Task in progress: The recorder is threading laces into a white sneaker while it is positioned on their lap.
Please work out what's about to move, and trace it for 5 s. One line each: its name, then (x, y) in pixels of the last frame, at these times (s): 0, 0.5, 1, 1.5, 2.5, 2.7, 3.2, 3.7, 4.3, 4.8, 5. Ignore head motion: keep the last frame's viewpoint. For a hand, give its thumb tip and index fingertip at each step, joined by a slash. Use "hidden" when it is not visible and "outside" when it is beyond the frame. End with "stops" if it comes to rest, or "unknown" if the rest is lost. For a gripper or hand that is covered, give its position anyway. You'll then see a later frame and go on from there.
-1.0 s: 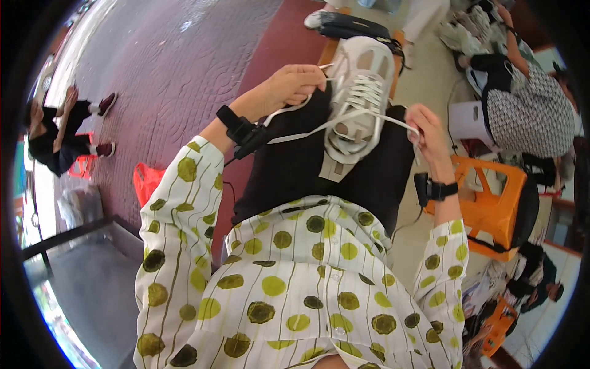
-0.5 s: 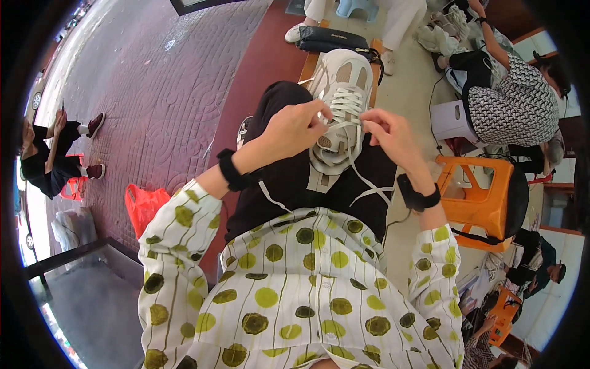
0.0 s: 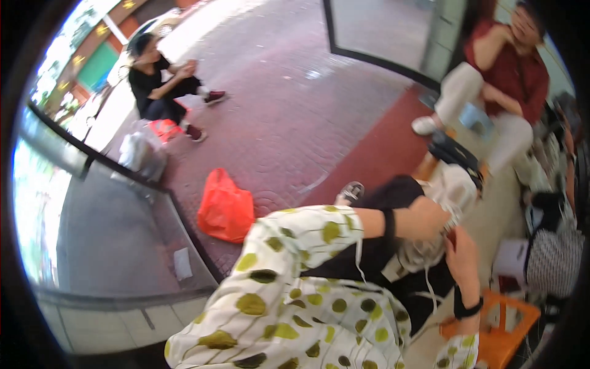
white shoelace: (446, 231) (449, 225) (432, 228) (435, 218) (432, 225) (433, 228) (435, 227) (434, 219) (432, 217) (445, 228) (432, 218)
left hand: (427, 229)/(433, 218) (436, 230)/(435, 223) (407, 216)/(395, 213) (393, 203)/(394, 205) (402, 219)/(398, 225) (402, 223)/(397, 228) (403, 224)/(397, 229) (326, 167)/(323, 160) (396, 195)/(401, 190) (427, 223)/(423, 218) (409, 205)/(404, 200)
right hand: (447, 238)/(450, 234) (451, 237)/(451, 236) (444, 239)/(445, 244) (437, 236)/(443, 232) (447, 236)/(451, 239) (450, 235)/(453, 241) (479, 273)/(482, 281) (498, 286)/(497, 297) (464, 242)/(461, 243) (452, 243)/(452, 251) (458, 230)/(458, 235)

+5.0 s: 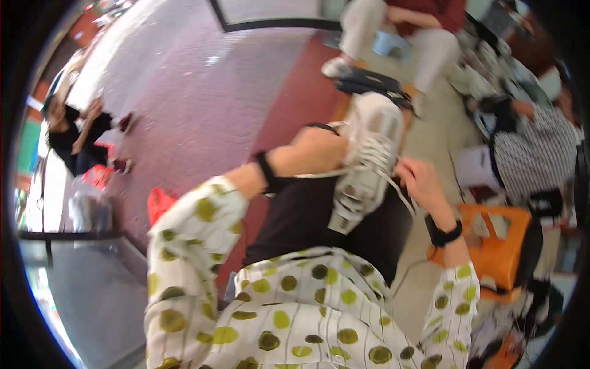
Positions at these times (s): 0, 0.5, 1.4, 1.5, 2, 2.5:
left hand: (339, 157)/(333, 154) (316, 159)/(317, 153) (361, 170)/(362, 158) (361, 169)/(361, 157) (359, 169)/(356, 162) (368, 166)/(364, 160)
right hand: (405, 167)/(407, 172) (413, 196)/(409, 194) (381, 176)/(384, 171) (381, 174)/(383, 170) (374, 180)/(378, 175) (380, 169)/(380, 157)

